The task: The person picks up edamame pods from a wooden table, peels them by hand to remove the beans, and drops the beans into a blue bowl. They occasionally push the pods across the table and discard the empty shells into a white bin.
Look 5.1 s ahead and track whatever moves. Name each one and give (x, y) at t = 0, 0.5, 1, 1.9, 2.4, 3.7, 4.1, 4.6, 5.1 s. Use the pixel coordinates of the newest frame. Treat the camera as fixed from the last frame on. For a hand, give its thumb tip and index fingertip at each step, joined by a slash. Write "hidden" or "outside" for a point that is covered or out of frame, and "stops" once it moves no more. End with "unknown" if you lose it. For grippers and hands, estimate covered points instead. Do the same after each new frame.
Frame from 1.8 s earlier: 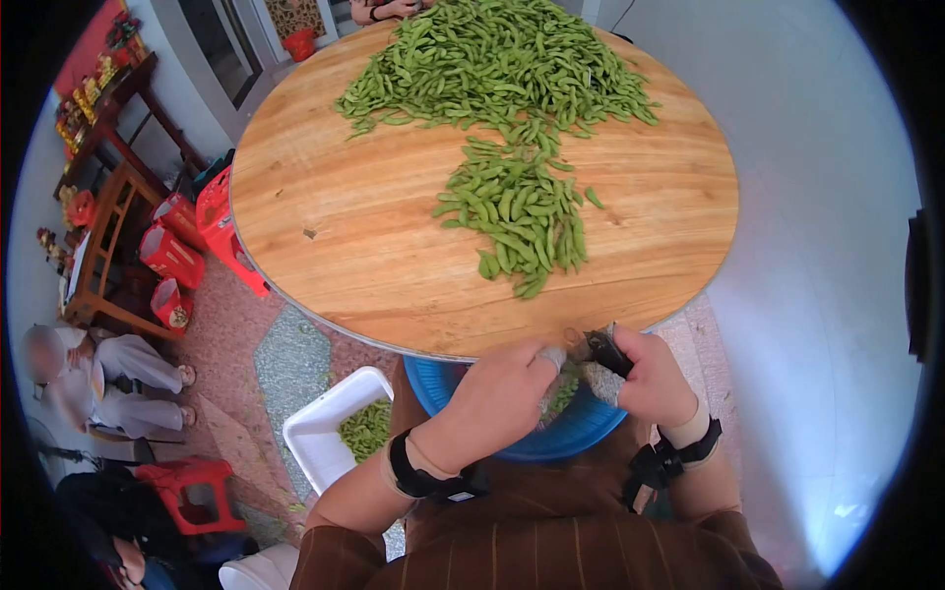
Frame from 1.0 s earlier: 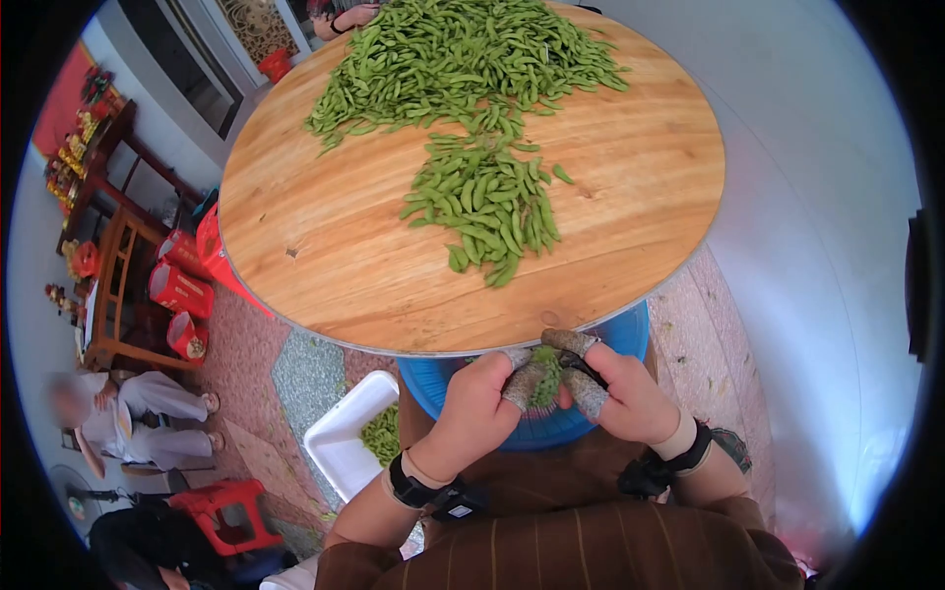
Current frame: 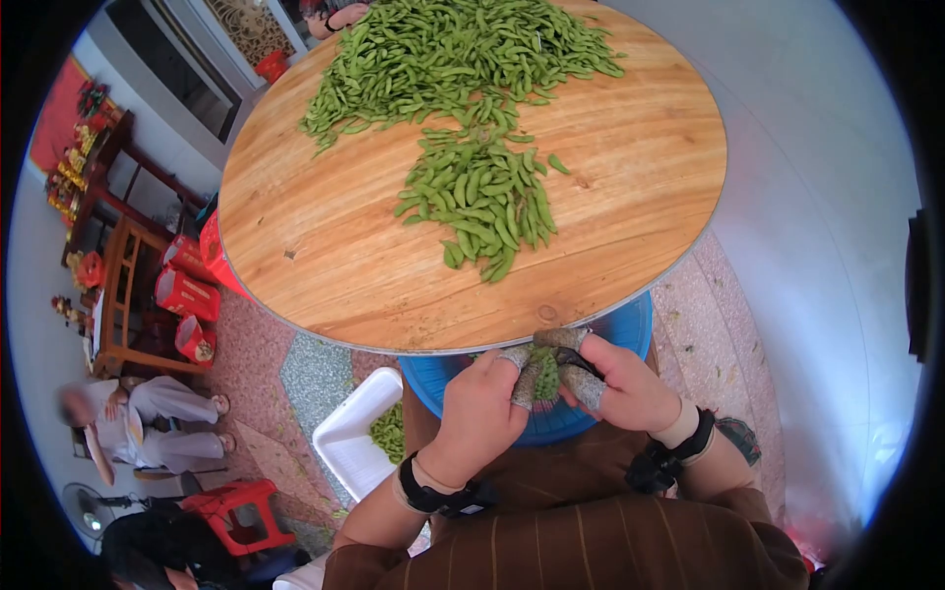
small black cutting tool: (577, 361) (582, 370) (582, 380) (576, 383) (534, 259) (540, 318) (554, 332) (577, 377) (548, 373)
green edamame pod: (542, 357) (555, 373) (545, 385) (548, 394) hidden hidden hidden hidden hidden
green edamame pod: hidden hidden hidden hidden hidden (505, 308) (520, 328) (539, 358) (509, 374)
left hand: (516, 388)/(527, 361) (544, 389)/(558, 387) (529, 382)/(545, 383) (524, 422)/(538, 383) (426, 434)/(421, 413) (499, 331)/(507, 318) (500, 342)/(514, 336) (515, 360)/(532, 364) (487, 378)/(500, 389)
right hand: (569, 381)/(549, 357) (579, 381)/(550, 373) (575, 391)/(557, 386) (561, 408)/(559, 407) (509, 284)/(533, 268) (541, 342)/(517, 293) (551, 356)/(524, 314) (573, 385)/(549, 357) (528, 388)/(526, 369)

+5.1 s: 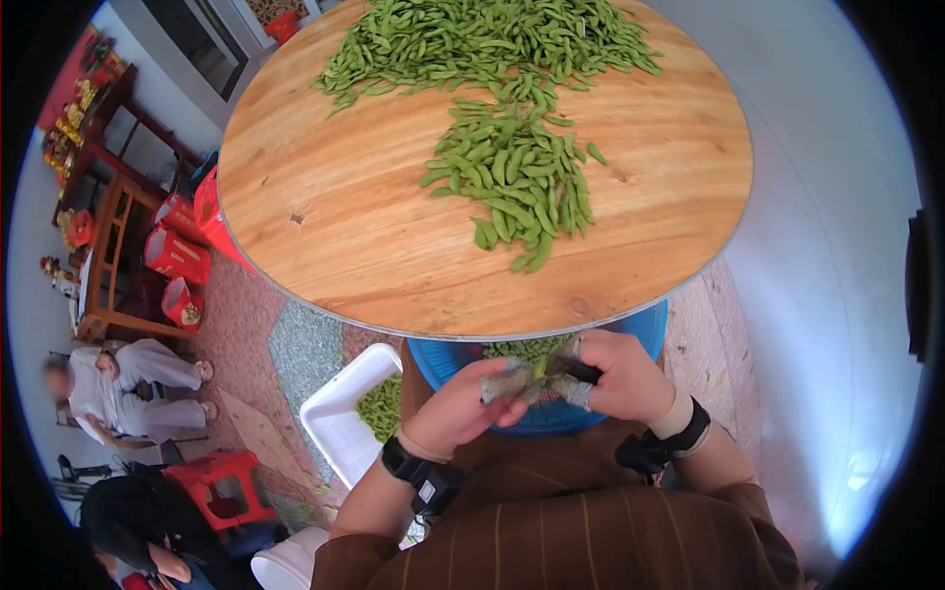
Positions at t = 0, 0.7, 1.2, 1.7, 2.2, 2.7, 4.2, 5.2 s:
small black cutting tool: (580, 370) (552, 269) (577, 336) (591, 356) (596, 357) (601, 359) (581, 374) (638, 339)
green edamame pod: hidden (531, 251) (542, 297) (551, 343) (578, 362) (564, 348) hidden hidden
left hand: (518, 372)/(529, 384) (478, 380)/(477, 353) (530, 369)/(543, 374) (543, 368)/(552, 346) (549, 366)/(560, 350) (550, 365)/(557, 349) (420, 407)/(416, 392) (570, 349)/(579, 321)
right hand: (559, 385)/(557, 364) (530, 286)/(538, 276) (557, 363)/(548, 344) (583, 377)/(563, 340) (583, 376)/(563, 357) (591, 379)/(567, 341) (581, 386)/(573, 370) (612, 360)/(610, 336)

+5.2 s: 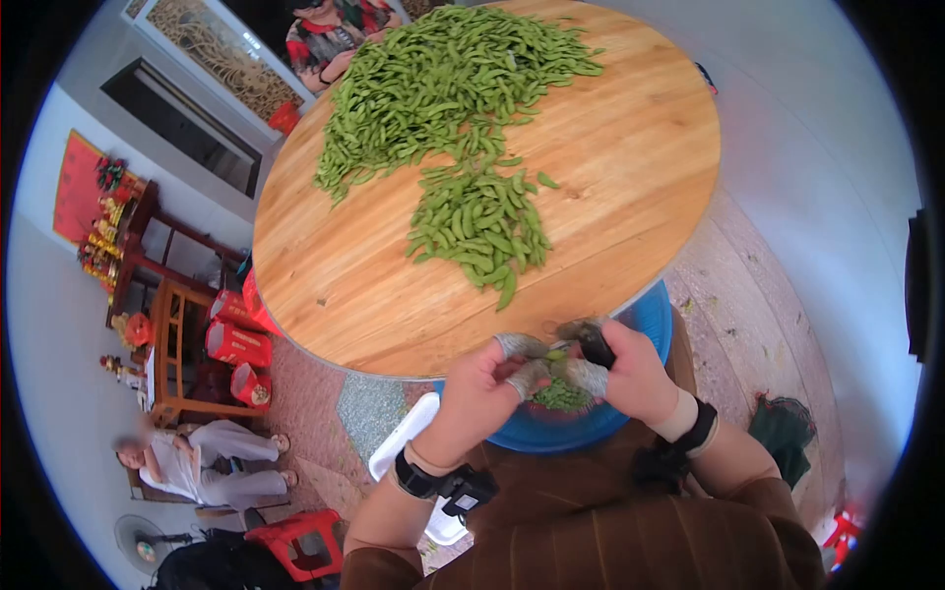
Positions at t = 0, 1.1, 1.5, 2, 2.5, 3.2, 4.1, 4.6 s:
small black cutting tool: (595, 347) (582, 387) (589, 385) (582, 386) (543, 444) hidden (584, 387) (587, 384)
green edamame pod: (555, 355) (548, 375) (556, 388) (531, 387) hidden hidden hidden hidden
green edamame pod: hidden (476, 294) (476, 294) (476, 294) (476, 294) (465, 289) (550, 378) (558, 382)
left hand: (533, 367)/(536, 342) (538, 398)/(551, 387) (546, 400)/(558, 400) (514, 398)/(525, 413) (456, 347)/(455, 331) (471, 298)/(458, 289) (539, 401)/(532, 364) (533, 402)/(529, 368)
right hand: (570, 371)/(569, 349) (586, 406)/(559, 383) (578, 403)/(552, 381) (584, 399)/(565, 371) (539, 469)/(510, 443) (574, 512)/(572, 470) (587, 407)/(556, 380) (584, 405)/(553, 375)

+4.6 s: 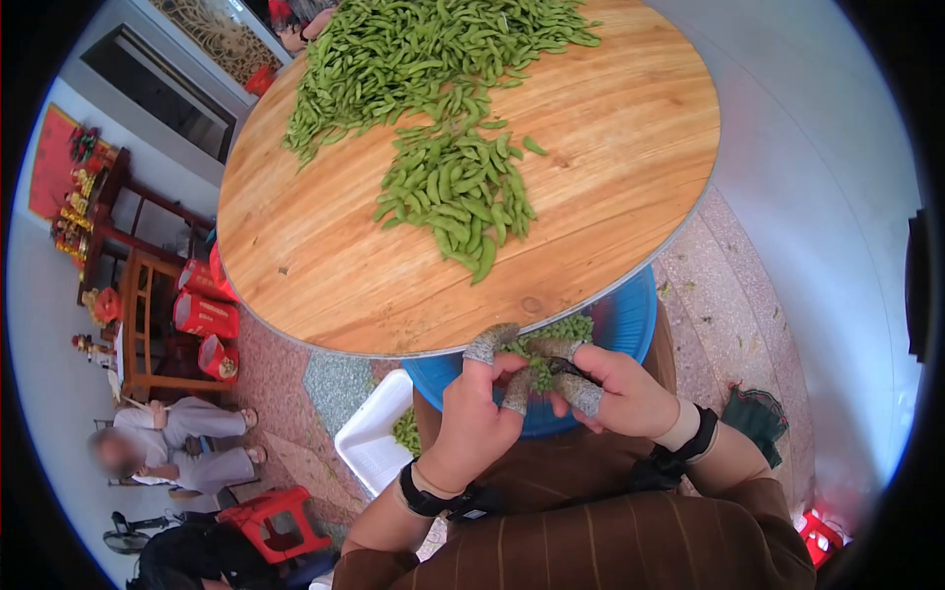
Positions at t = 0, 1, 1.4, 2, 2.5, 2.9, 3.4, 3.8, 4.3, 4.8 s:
small black cutting tool: (573, 370) (564, 371) (565, 387) (566, 370) (577, 368) (590, 398) (577, 407) (568, 383) (557, 368) (564, 373)
green edamame pod: hidden hidden (437, 247) (533, 363) (543, 365) (537, 371) (531, 365) (526, 373) (532, 379) (531, 379)
left hand: (511, 386)/(508, 350) (424, 444)/(432, 429) (445, 281)/(449, 258) (511, 383)/(525, 362) (521, 384)/(529, 362) (527, 388)/(537, 373) (510, 391)/(514, 370) (512, 375)/(518, 368) (516, 396)/(532, 376) (516, 404)/(526, 366)
right hand: (569, 393)/(535, 359) (559, 383)/(535, 352) (559, 398)/(541, 368) (564, 388)/(538, 346) (566, 387)/(542, 360) (565, 377)/(537, 366) (547, 374)/(535, 376) (548, 380)/(533, 377) (559, 384)/(561, 366) (546, 403)/(551, 397)

